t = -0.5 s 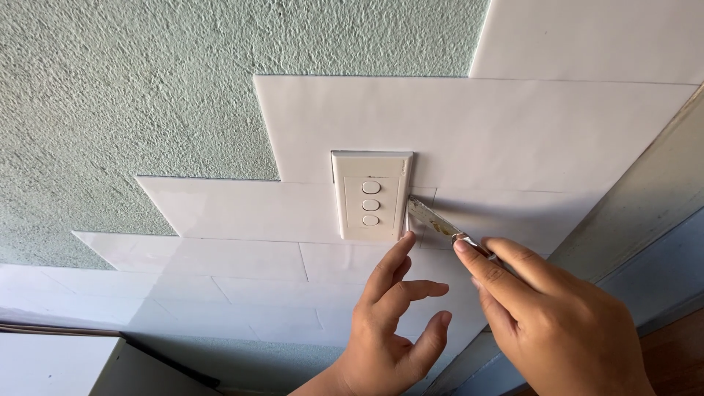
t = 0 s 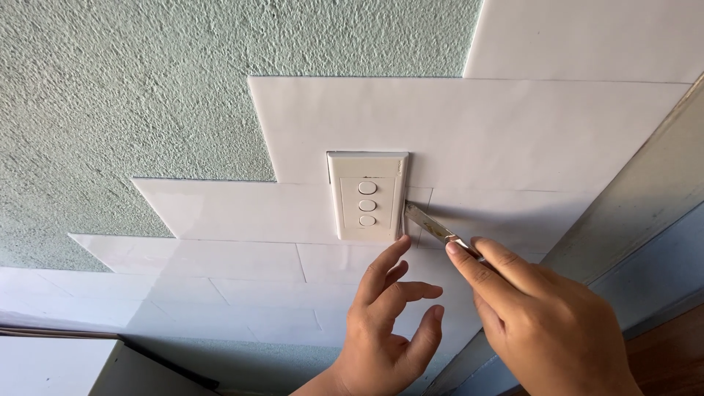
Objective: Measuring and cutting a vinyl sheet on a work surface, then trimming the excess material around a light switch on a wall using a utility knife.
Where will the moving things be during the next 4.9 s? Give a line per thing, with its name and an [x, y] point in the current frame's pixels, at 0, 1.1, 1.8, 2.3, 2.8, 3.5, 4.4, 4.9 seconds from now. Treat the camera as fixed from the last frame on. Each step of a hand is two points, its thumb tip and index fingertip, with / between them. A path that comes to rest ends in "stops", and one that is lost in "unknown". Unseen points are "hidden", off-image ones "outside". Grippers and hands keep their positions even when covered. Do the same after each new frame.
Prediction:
utility knife: [460, 244] [465, 251] [468, 256] [488, 268] [423, 237] [413, 251] [485, 279] [484, 258]
left hand: [434, 311]/[438, 292] [427, 292]/[407, 228] [426, 304]/[406, 235] [428, 316]/[429, 305] [366, 289]/[373, 290] [356, 302]/[361, 305] [412, 252]/[420, 252] [408, 249]/[413, 261]
right hand: [495, 269]/[461, 250] [485, 281]/[465, 254] [485, 286]/[469, 256] [467, 293]/[508, 217] [395, 247]/[404, 246] [405, 251]/[414, 237] [421, 265]/[431, 269] [453, 255]/[448, 253]

